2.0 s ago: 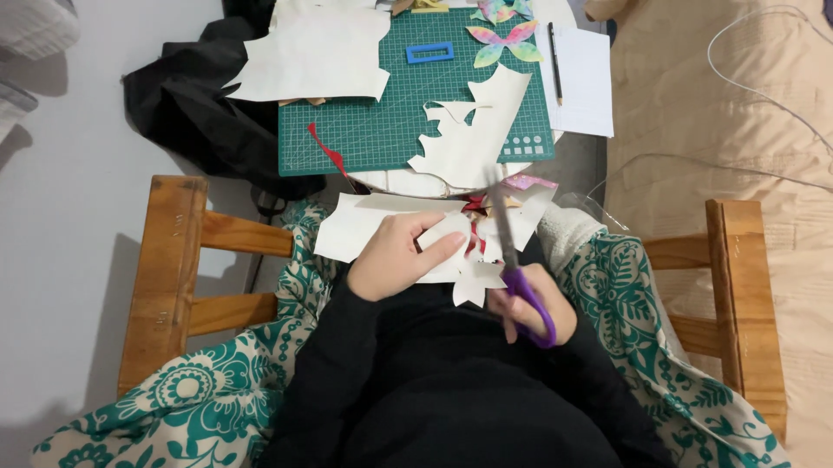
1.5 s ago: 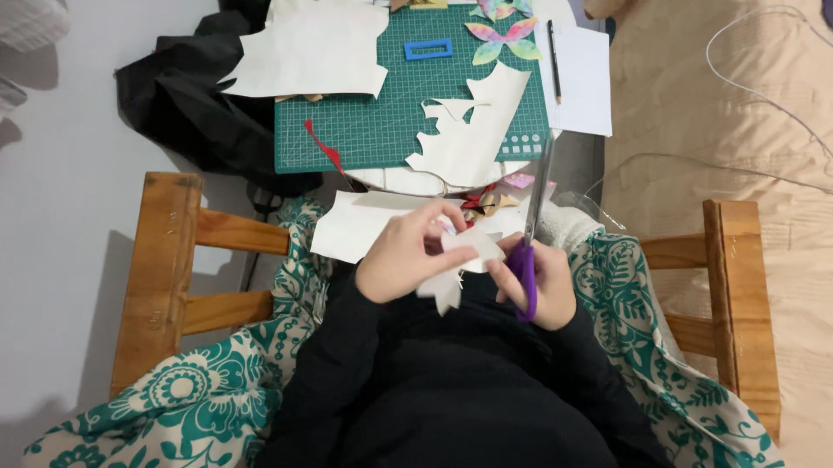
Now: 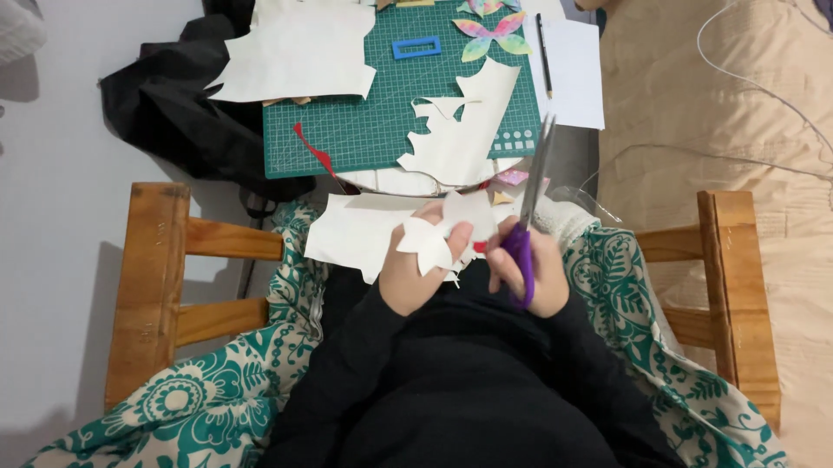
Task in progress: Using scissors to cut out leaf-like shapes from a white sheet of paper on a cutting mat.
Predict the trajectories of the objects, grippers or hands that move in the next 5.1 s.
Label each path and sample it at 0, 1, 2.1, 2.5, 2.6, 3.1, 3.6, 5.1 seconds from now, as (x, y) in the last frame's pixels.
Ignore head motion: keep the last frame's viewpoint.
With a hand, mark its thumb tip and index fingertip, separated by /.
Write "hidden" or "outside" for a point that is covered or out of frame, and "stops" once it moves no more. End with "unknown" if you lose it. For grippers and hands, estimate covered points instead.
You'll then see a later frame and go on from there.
purple-handled scissors: (525, 225) (478, 257) (478, 260) (482, 260) (481, 259) (482, 260) (480, 258) (488, 253)
right hand: (488, 252)/(486, 252) (451, 309)/(457, 282) (450, 301)/(465, 291) (454, 302)/(466, 287) (454, 301)/(467, 288) (453, 300)/(470, 290) (454, 297)/(470, 290) (465, 289)/(460, 300)

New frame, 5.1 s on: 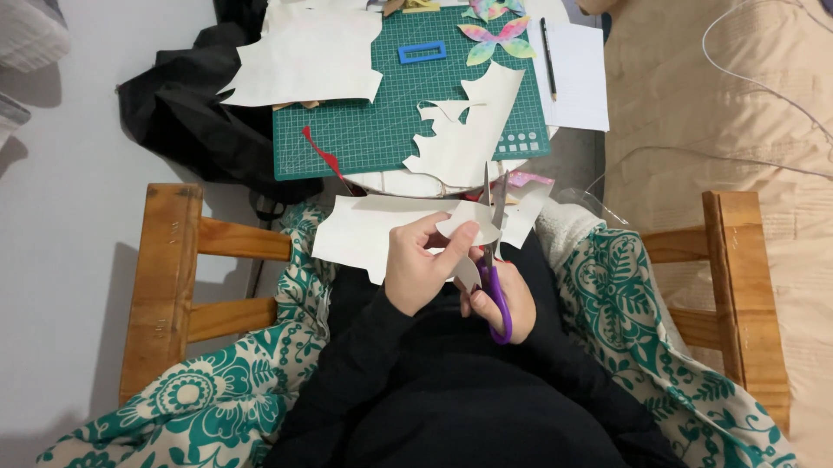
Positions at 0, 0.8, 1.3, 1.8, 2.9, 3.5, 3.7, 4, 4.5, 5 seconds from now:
purple-handled scissors: (491, 257) (489, 258) (526, 254) (533, 236) (489, 265) stops
small white leaf-shaped cutout: (466, 237) (464, 238) (460, 252) (483, 244) (430, 209) (436, 215) (436, 215) (435, 216) (441, 223) (439, 224)
left hand: (476, 227)/(466, 240) (467, 226)/(451, 252) (469, 244)/(456, 263) (446, 225)/(452, 190) (456, 205)/(439, 227) (460, 217)/(436, 249) (455, 217)/(432, 250) (455, 220)/(429, 253) (461, 235)/(435, 259) (459, 229)/(424, 259)
right hand: (468, 293)/(463, 304) (461, 292)/(455, 282) (493, 283)/(485, 279) (489, 256)/(497, 259) (472, 313)/(474, 295) (463, 317)/(470, 299) (465, 317)/(476, 302) (466, 319)/(482, 308) (467, 317)/(480, 298) (467, 316)/(487, 306)

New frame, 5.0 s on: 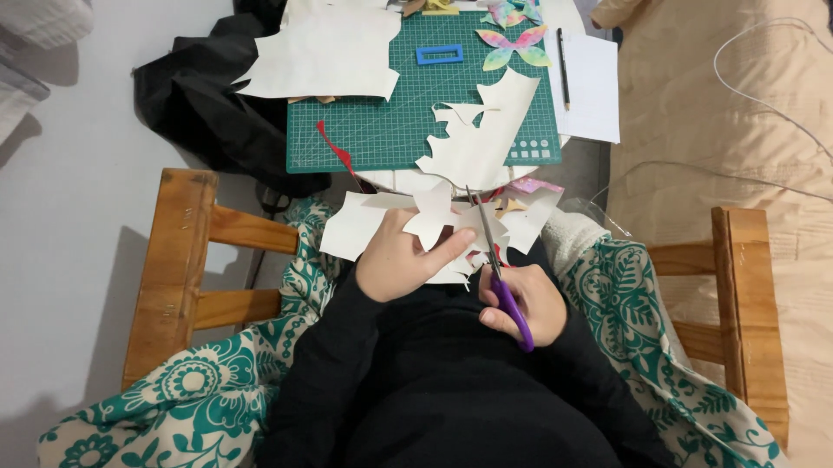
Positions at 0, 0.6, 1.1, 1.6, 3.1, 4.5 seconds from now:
purple-handled scissors: (496, 268) (496, 267) (496, 267) (495, 267) (492, 262) (522, 242)
small white leaf-shaped cutout: (453, 220) (454, 218) (452, 213) (461, 219) (475, 242) (459, 263)
left hand: (473, 225)/(435, 254) (470, 227)/(441, 251) (471, 224)/(436, 248) (473, 216)/(459, 207) (483, 227)/(469, 243) (472, 258)/(451, 265)
right hand: (473, 314)/(492, 305) (475, 313)/(496, 306) (474, 311)/(497, 306) (474, 308)/(495, 305) (472, 300)/(474, 304) (482, 266)/(490, 263)

